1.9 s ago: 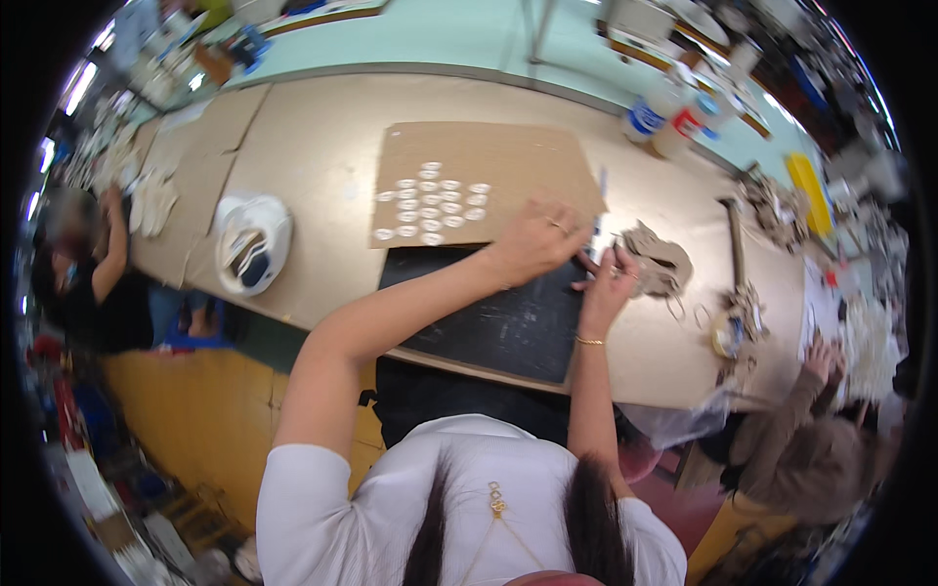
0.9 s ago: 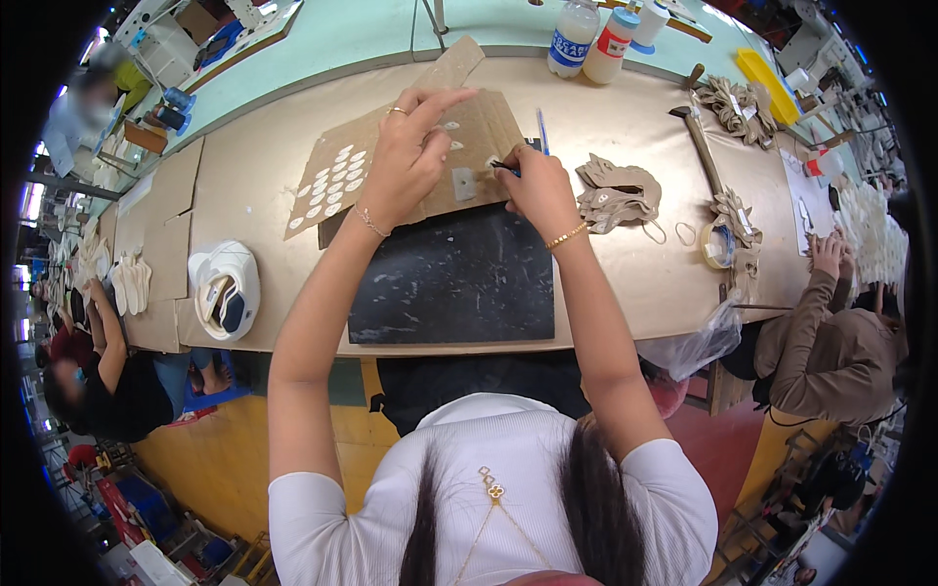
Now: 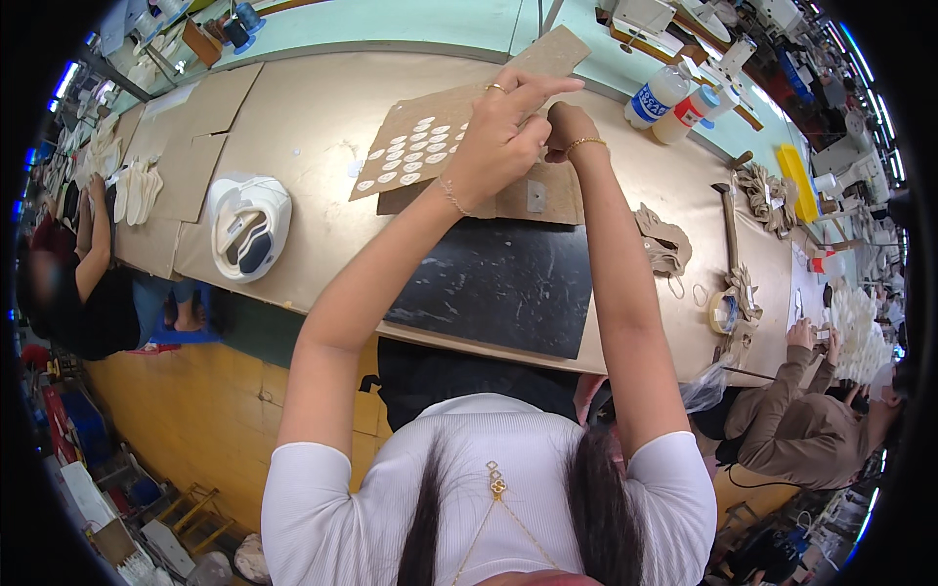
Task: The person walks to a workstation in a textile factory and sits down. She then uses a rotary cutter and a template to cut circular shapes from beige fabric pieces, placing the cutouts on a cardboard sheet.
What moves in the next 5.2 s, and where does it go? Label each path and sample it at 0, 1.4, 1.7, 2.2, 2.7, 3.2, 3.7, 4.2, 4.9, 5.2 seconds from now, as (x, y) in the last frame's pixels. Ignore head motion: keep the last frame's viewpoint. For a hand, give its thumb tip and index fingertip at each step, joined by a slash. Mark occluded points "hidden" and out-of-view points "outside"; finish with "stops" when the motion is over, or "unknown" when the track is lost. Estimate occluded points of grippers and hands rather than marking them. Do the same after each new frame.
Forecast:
brown cardboard sheet with white cutouts: (457, 125) (494, 163) (495, 163) (495, 163) (496, 161) (491, 162) (505, 156) stops
black and yellow-green thread snips: hidden (662, 262) (656, 291) (649, 306) (653, 314) (650, 310) (561, 201) (544, 197) (523, 192) (552, 208)
small white oval cutout: hidden (474, 199) (475, 202) (476, 200) (484, 201) (483, 203) (513, 198) (512, 200) (516, 209) (543, 220)
small white oval cutout: hidden (434, 223) (433, 225) (439, 226) (444, 226) (446, 229) (478, 225) stops
left hand: (533, 123)/(580, 86) (545, 231)/(580, 215) (553, 247)/(565, 221) (574, 247)/(576, 205) (568, 293)/(573, 262) (420, 235)/(360, 198) (490, 271)/(474, 229) (545, 274)/(534, 236) (547, 274)/(541, 240) (531, 270)/(536, 248)
right hand: (544, 134)/(547, 139) (640, 248)/(644, 248) (643, 284)/(649, 279) (654, 298)/(664, 287) (660, 235)/(660, 218) (647, 317)/(659, 315) (562, 212)/(563, 198) (527, 190)/(528, 190) (537, 198)/(530, 194) (565, 218)/(556, 210)

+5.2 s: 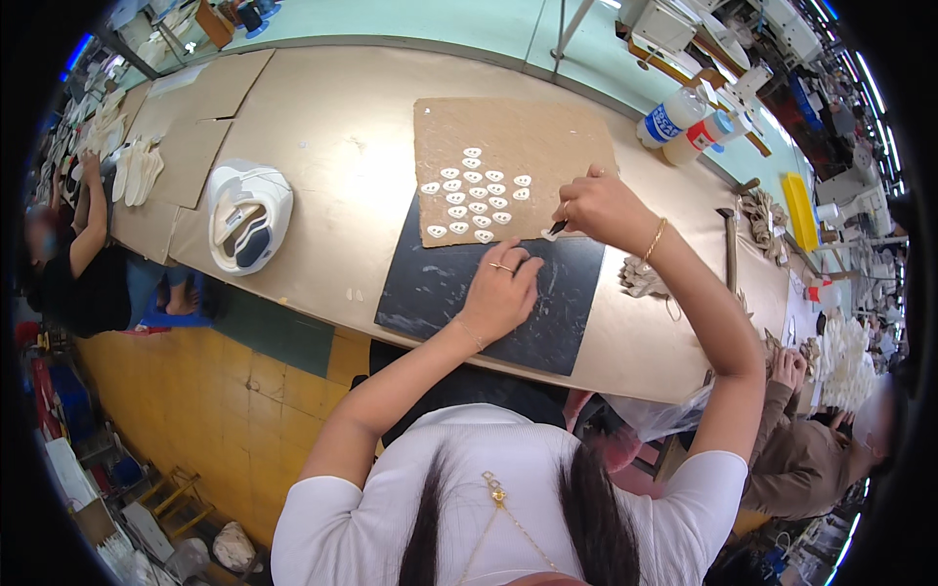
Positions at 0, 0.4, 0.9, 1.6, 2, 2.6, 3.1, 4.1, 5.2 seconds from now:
black and yellow-green thread snips: (560, 226) (621, 234) (675, 243) (710, 269) (621, 283) (565, 276) (560, 272) (571, 277) (560, 281)
U-shaped beige fabric piece: hidden hidden (661, 249) (670, 256) (591, 286) (547, 296) stops
small white oval cutout: (548, 234) (540, 292) stops
left hand: (532, 283)/(539, 263) (522, 315)/(540, 300) (519, 314)/(541, 295) (513, 311)/(538, 290) (507, 328)/(525, 308) (511, 338)/(531, 320) (511, 339)/(529, 321) (519, 342)/(542, 314) (528, 336)/(542, 302)
right hand: (570, 234)/(562, 226) (556, 288)/(564, 289) (655, 250)/(658, 235) (681, 261)/(682, 253) (596, 290)/(595, 283) (548, 294)/(549, 287) (543, 290)/(543, 283) (552, 298)/(553, 280) (554, 302)/(554, 281)

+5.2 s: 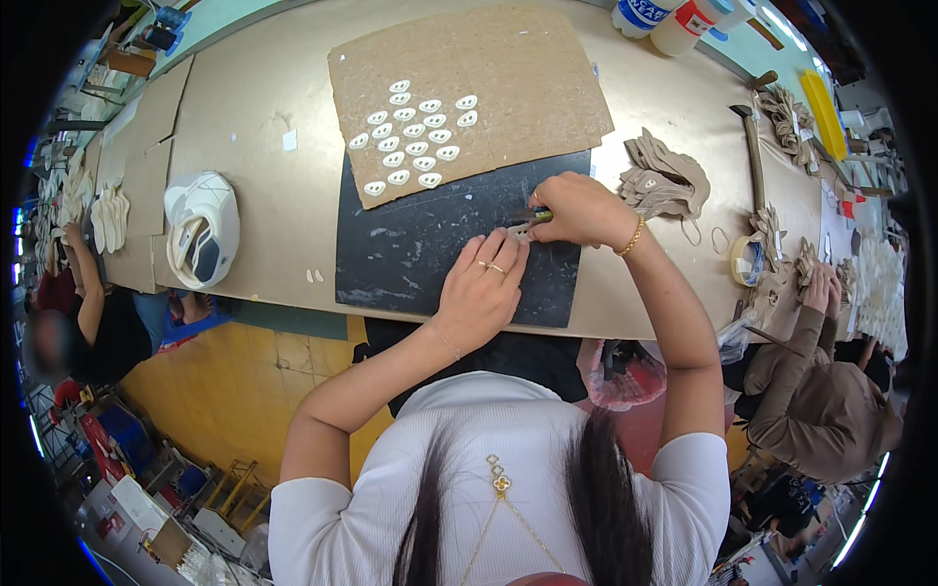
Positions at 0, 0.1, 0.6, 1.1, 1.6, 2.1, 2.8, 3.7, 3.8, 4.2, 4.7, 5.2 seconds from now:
black and yellow-green thread snips: (533, 218) (533, 218) (537, 209) (534, 196) (571, 165) hidden hidden hidden hidden hidden hidden hidden
U-shaped beige fabric piece: (526, 234) (526, 235) (530, 231) (538, 220) (561, 202) (552, 199) (555, 203) (542, 230) (542, 233) (544, 239) (549, 228) (548, 243)
left hand: (513, 284)/(523, 242) (514, 280)/(523, 242) (515, 280)/(521, 247) (522, 269)/(522, 242) (536, 271)/(535, 245) (492, 273)/(510, 234) (473, 268)/(493, 235) (473, 298)/(489, 265) (479, 298)/(492, 262) (484, 295)/(499, 268) (490, 300)/(504, 260) (485, 302)/(501, 261)
right hand: (541, 239)/(540, 212) (540, 239)/(540, 212) (543, 225)/(543, 205) (549, 222)/(546, 197) (555, 176)/(561, 165) (529, 254)/(512, 225) (508, 251)/(512, 229) (511, 282)/(507, 242) (511, 283)/(510, 242) (514, 278)/(510, 244) (519, 275)/(508, 238) (511, 281)/(508, 244)

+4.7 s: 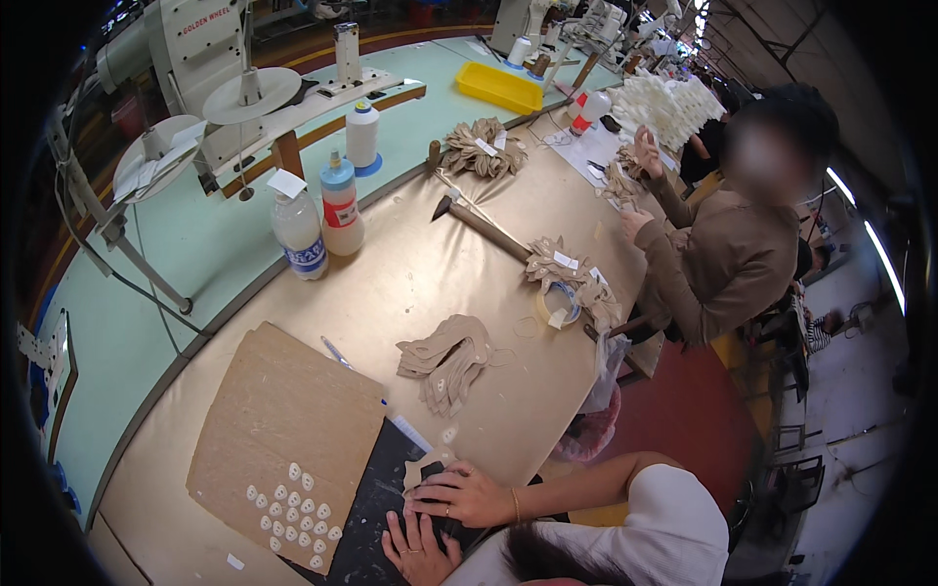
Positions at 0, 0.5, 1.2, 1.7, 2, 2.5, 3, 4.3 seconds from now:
left hand: (446, 533)/(424, 511) (446, 533)/(423, 511) (446, 519)/(425, 497) (446, 512)/(428, 491) (441, 509)/(421, 491) (461, 498)/(427, 476) (444, 506)/(414, 488) (433, 516)/(405, 501)
right hand: (442, 509)/(410, 504) (442, 516)/(414, 506) (446, 509)/(422, 507) (441, 506)/(420, 507) (442, 496)/(427, 498) (443, 477)/(422, 479) (460, 474)/(423, 480) (420, 445)/(404, 442)

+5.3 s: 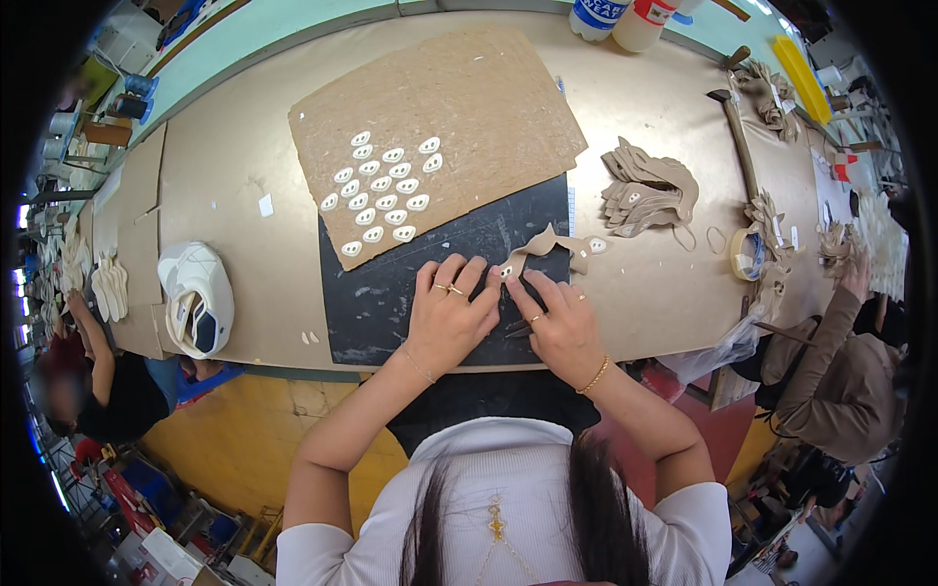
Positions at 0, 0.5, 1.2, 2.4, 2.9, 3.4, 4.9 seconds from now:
black and yellow-green thread snips: (520, 328) hidden hidden (674, 323) (691, 278) (641, 302) (657, 328)
U-shaped beige fabric piece: (544, 243) (490, 253) (489, 242) (641, 305) (649, 288) (632, 296) (643, 293)
small white oval cutout: (506, 272) hidden hidden hidden (619, 305) (628, 309) (626, 311)
left hand: (490, 302)/(496, 275) (462, 282)/(477, 249) (462, 286)/(484, 256) (497, 328)/(525, 309) (501, 332)/(528, 314) (496, 335)/(520, 322) (494, 337)/(515, 323)
right hand: (539, 316)/(512, 278) (511, 243)/(499, 216) (516, 243)/(513, 234) (657, 318)/(657, 300) (672, 279)/(672, 273) (640, 310)/(639, 296) (649, 317)/(654, 309)

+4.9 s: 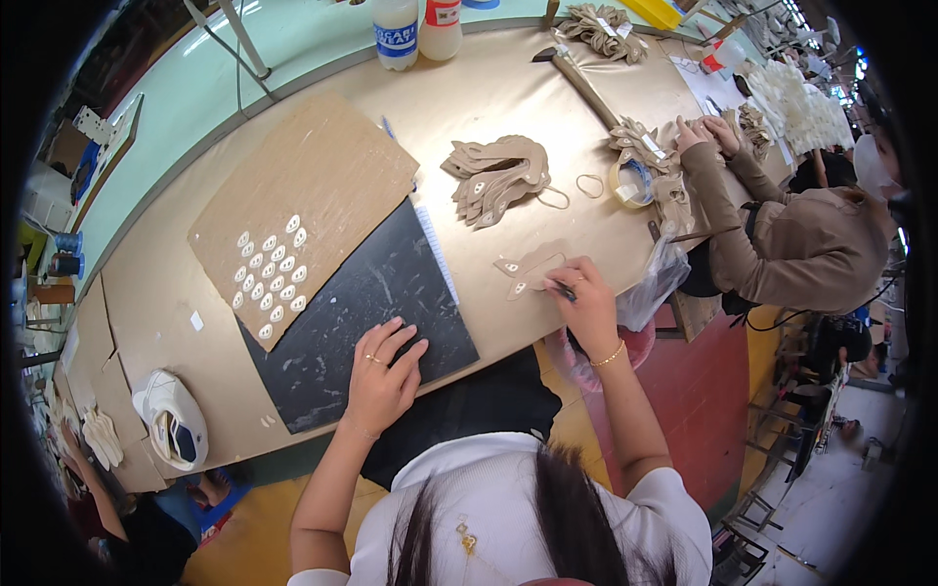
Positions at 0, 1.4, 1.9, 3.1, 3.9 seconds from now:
black and yellow-green thread snips: (564, 292) hidden (320, 268) (505, 158) hidden
small white oval cutout: (298, 303) (298, 303) (310, 294) (397, 328) (400, 322)
left hand: (413, 364)/(422, 344) (351, 345)/(325, 317) (350, 343)/(329, 321) (406, 357)/(397, 333) (417, 341)/(405, 315)
right hand: (553, 285)/(553, 276) (317, 286)/(310, 285) (331, 276)/(315, 273) (489, 162)/(484, 140) (535, 140)/(522, 130)

